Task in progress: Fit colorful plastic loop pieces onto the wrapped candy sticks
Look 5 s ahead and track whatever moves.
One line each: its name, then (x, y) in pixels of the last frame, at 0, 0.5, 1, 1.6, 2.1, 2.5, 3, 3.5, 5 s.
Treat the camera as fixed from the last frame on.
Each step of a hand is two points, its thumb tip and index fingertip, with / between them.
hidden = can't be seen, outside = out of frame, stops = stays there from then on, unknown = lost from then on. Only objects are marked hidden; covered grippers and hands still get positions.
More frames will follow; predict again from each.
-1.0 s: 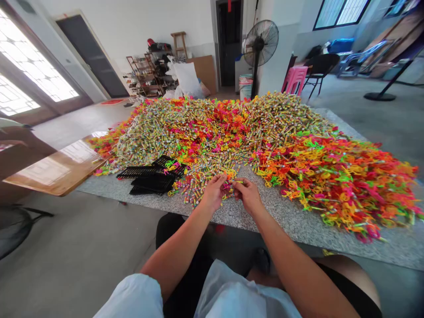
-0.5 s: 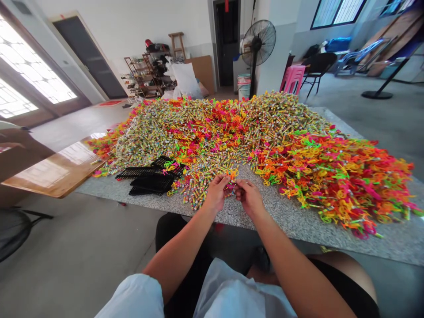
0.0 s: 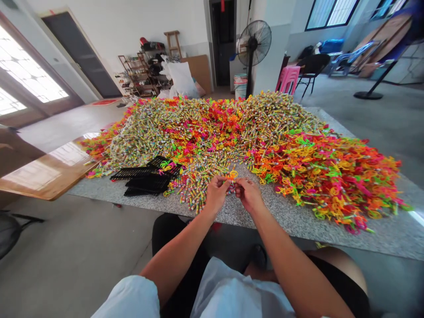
orange plastic loop piece: (233, 176) (233, 178) (232, 177) (234, 178) (236, 178) (236, 179) (236, 182) (267, 152) hidden
wrapped candy stick: (234, 183) (237, 182) (235, 185) (236, 186) (238, 186) (238, 185) (240, 187) (277, 155) hidden
left hand: (231, 180)/(227, 181) (233, 181)/(233, 180) (229, 178)/(232, 182) (232, 179)/(235, 185) (235, 180)/(234, 190) (236, 179)/(238, 184) (239, 185)/(239, 190) (224, 174)/(225, 172) (237, 180)/(236, 184)
right hand: (236, 179)/(238, 182) (236, 181)/(238, 182) (236, 182)/(238, 185) (239, 184)/(240, 187) (242, 184)/(243, 186) (242, 183)/(243, 186) (244, 185)/(245, 188) (276, 159)/(275, 158) (247, 184)/(246, 183)

